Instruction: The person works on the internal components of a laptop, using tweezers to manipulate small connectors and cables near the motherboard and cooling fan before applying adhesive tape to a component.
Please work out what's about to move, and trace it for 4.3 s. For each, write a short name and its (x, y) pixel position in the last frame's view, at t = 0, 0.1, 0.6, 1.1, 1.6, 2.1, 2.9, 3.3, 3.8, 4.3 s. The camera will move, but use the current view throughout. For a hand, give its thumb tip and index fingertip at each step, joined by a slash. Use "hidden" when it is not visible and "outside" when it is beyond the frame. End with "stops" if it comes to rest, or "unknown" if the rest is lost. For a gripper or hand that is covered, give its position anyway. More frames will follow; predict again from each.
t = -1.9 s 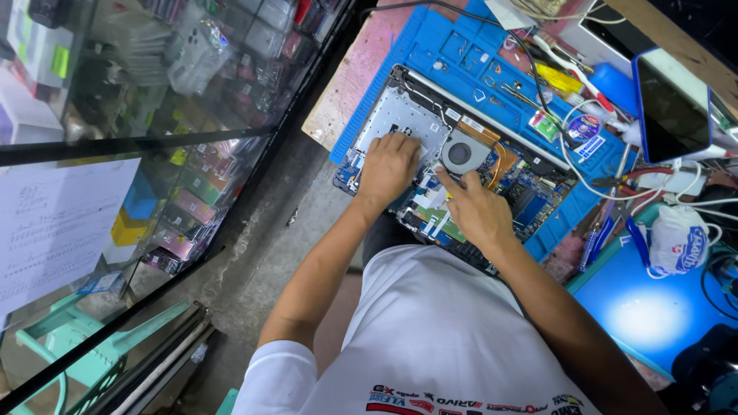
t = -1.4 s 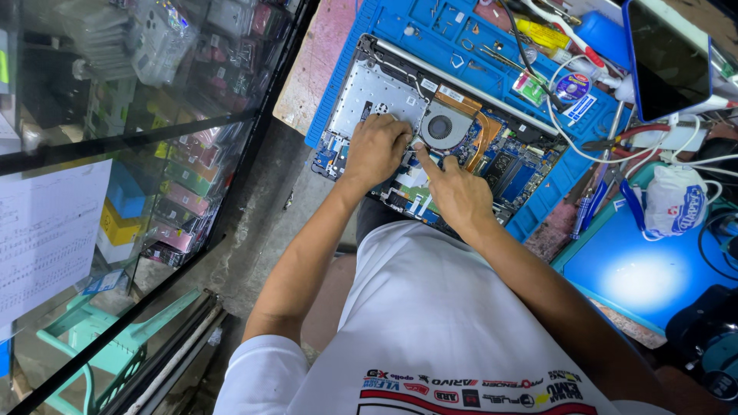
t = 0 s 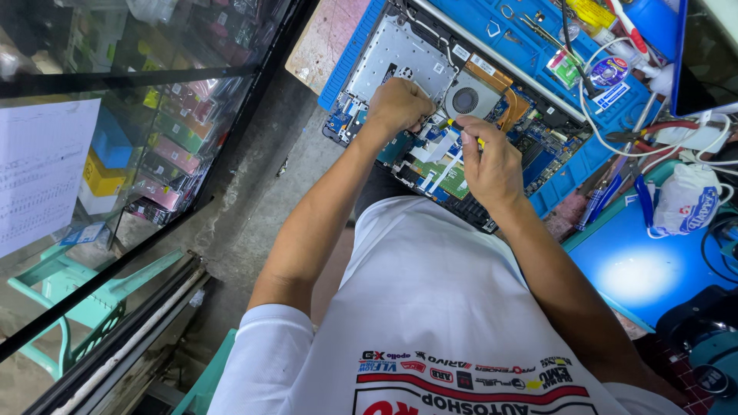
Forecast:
yellow and black screwdriver: (465, 133) (464, 132) (461, 131) (463, 132) (441, 123) hidden hidden hidden (509, 64) (509, 64)
left hand: (432, 108)/(425, 114) (433, 109)/(426, 114) (432, 109)/(428, 113) (432, 111)/(426, 113) (433, 108)/(428, 112) (419, 112)/(430, 101) (415, 111)/(430, 101) (406, 114)/(417, 103) (423, 119)/(418, 101) (421, 119)/(418, 109)
right hand: (463, 133)/(475, 125) (463, 134)/(472, 127) (460, 131)/(470, 126) (460, 133)/(470, 128) (447, 122)/(458, 119) (443, 110)/(458, 107) (437, 107)/(454, 105) (447, 89)/(462, 84) (455, 111)/(457, 90) (433, 118)/(435, 102)

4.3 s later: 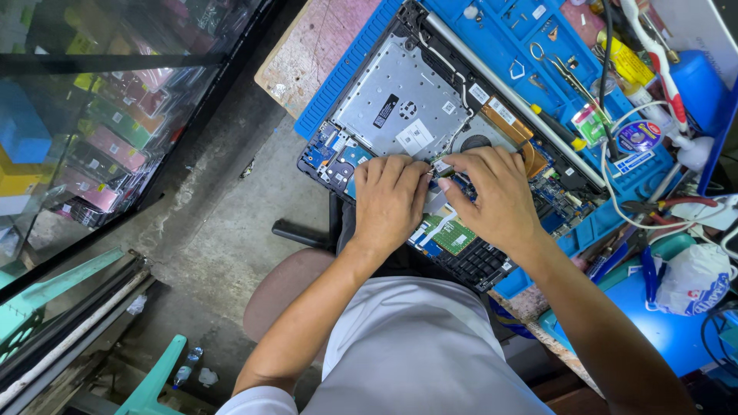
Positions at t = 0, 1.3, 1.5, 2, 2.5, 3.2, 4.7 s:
right hand: (442, 185)/(447, 164) (447, 162)/(453, 155) (444, 167)/(455, 162) (444, 165)/(458, 160) (443, 163)/(457, 158) (444, 161)/(462, 159) (437, 171)/(455, 165)

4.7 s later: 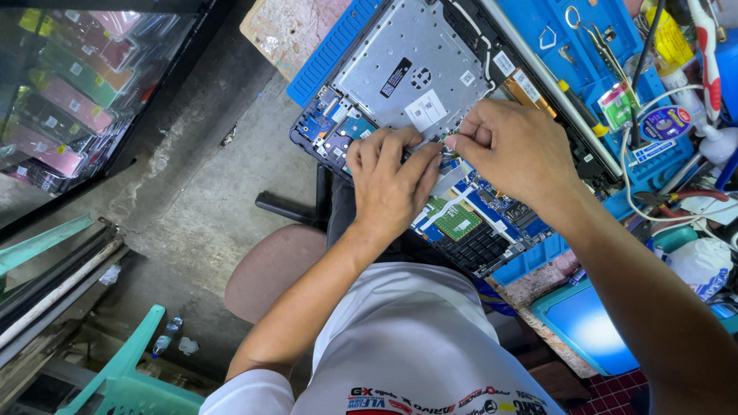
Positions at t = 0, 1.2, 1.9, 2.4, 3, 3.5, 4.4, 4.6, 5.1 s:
left hand: (436, 163)/(438, 147) (437, 150)/(434, 143) (445, 149)/(443, 134) (443, 151)/(443, 138) (443, 152)/(439, 144) (444, 150)/(438, 146) (446, 146)/(439, 139) stops

